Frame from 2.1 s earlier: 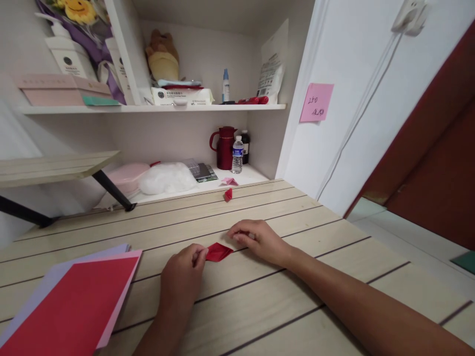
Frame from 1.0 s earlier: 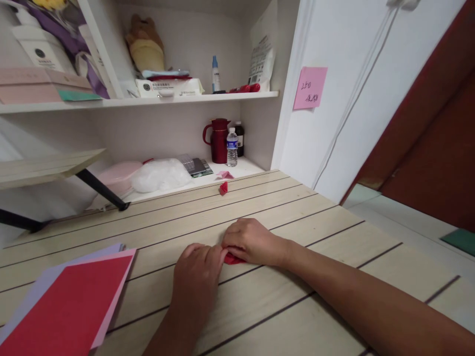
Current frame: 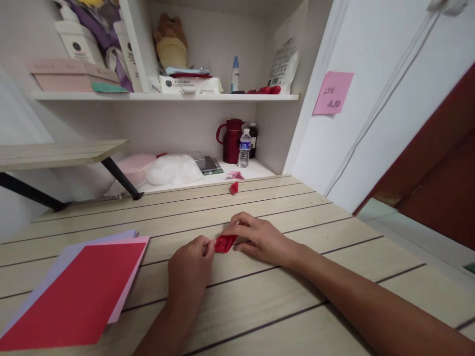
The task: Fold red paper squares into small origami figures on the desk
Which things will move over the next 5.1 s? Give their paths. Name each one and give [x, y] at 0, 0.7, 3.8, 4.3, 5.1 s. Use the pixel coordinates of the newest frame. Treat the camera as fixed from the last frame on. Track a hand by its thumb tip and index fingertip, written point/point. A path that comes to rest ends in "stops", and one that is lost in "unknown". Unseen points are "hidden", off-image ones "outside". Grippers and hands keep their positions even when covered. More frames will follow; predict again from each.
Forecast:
red folded origami paper: [225, 243] [223, 244] [242, 183] [244, 184] [234, 211]
right hand: [239, 247]/[224, 236] [236, 244]/[236, 247] [248, 191]/[243, 191] [251, 189]/[251, 179] [252, 218]/[248, 221]

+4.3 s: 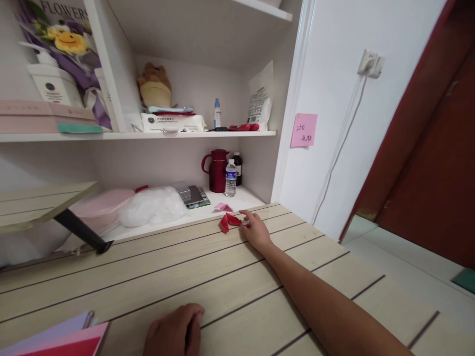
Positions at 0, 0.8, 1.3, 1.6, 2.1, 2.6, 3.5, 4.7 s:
red folded origami paper: [234, 221] [224, 274] [219, 297] [216, 315] [209, 345] [213, 350] outside outside
right hand: [242, 226]/[241, 215] [248, 283]/[243, 288] [248, 317]/[239, 330] [235, 351]/outside outside [236, 329]/[228, 322] [235, 332]/[232, 337] [236, 344]/[230, 352]

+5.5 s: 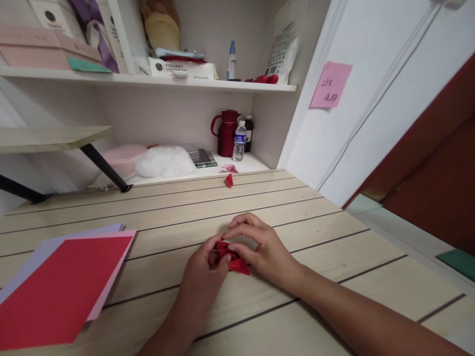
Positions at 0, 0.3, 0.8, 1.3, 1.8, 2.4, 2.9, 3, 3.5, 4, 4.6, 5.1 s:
red folded origami paper: [233, 259] [224, 252] [229, 256] [231, 252] [223, 257] [223, 253] [221, 250] [222, 249] [223, 250] [225, 249] [222, 247] [218, 243]
left hand: [234, 255]/[230, 235] [226, 249]/[220, 232] [225, 254]/[224, 234] [231, 250]/[224, 231] [228, 248]/[235, 239] [233, 253]/[231, 245] [232, 253]/[229, 240] [232, 253]/[229, 239] [233, 252]/[230, 238] [234, 252]/[231, 237] [232, 249]/[231, 242] [232, 250]/[232, 243]
right hand: [233, 244]/[223, 240] [234, 242]/[226, 243] [230, 250]/[225, 246] [230, 238]/[231, 242] [228, 244]/[226, 249] [227, 244]/[222, 248] [227, 241]/[224, 247] [227, 240]/[224, 246] [228, 237]/[224, 244] [229, 236]/[226, 244] [233, 240]/[224, 241] [230, 248]/[215, 250]

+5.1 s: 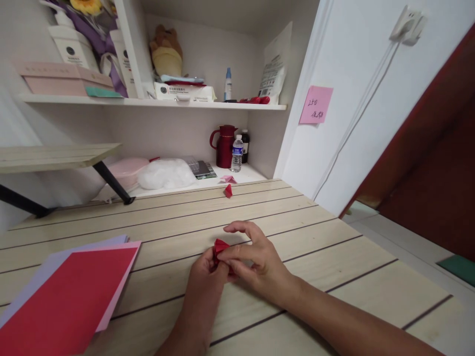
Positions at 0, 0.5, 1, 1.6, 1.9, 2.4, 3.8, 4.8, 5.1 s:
red folded origami paper: [221, 251] [224, 256] [224, 257] [228, 256] [228, 256] [230, 257] [233, 247] [226, 246] [232, 252]
left hand: [235, 258]/[234, 251] [235, 257]/[232, 246] [234, 257]/[233, 250] [239, 260]/[234, 248] [240, 261]/[234, 247] [241, 260]/[236, 249] [243, 258]/[227, 236] [232, 254]/[225, 238] [239, 259]/[233, 245]
right hand: [233, 256]/[219, 258] [235, 247]/[222, 244] [231, 247]/[225, 247] [231, 243]/[230, 252] [230, 243]/[233, 252] [228, 246]/[236, 244] [235, 231]/[242, 235] [243, 257]/[230, 221] [252, 260]/[232, 235]

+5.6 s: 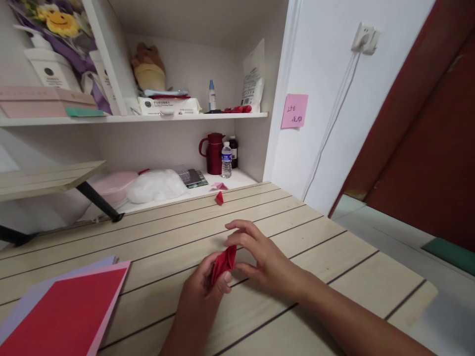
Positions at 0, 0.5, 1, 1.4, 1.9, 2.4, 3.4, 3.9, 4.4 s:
red folded origami paper: [223, 263] [225, 266] [223, 258] [222, 263] [223, 259] [213, 249] [227, 249] [231, 236] [231, 235]
left hand: [230, 269]/[226, 257] [232, 272]/[229, 258] [214, 267]/[212, 244] [214, 273]/[221, 268] [211, 269]/[212, 277] [202, 267]/[206, 269] [215, 264]/[217, 244] [209, 262]/[205, 243] [210, 264]/[208, 252]
right hand: [240, 264]/[227, 254] [239, 264]/[234, 266] [243, 257]/[232, 264] [245, 262]/[233, 270] [240, 256]/[233, 263] [234, 257]/[226, 229] [224, 270]/[219, 255] [228, 247]/[226, 238] [230, 247]/[230, 239]

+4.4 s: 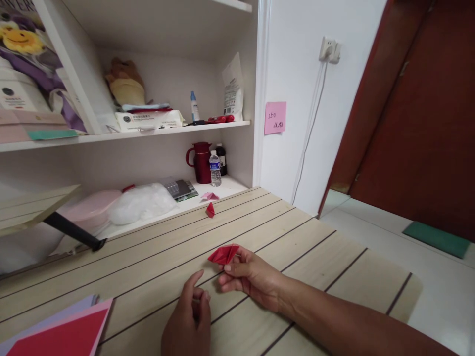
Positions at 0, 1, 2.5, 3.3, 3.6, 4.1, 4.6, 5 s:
red folded origami paper: [223, 255] [217, 274] [208, 287] stops
left hand: [203, 292]/[201, 276] [212, 289]/[202, 271] [208, 287]/[205, 285] [206, 285]/[204, 287] [207, 285]/[205, 285] [201, 282]/[201, 282] stops
right hand: [222, 270]/[223, 259] [223, 289]/[218, 280] [224, 284]/[219, 265] [220, 282]/[220, 287] [219, 287]/[215, 291] [221, 280]/[221, 276] [219, 283]/[211, 278] [219, 286]/[210, 279]

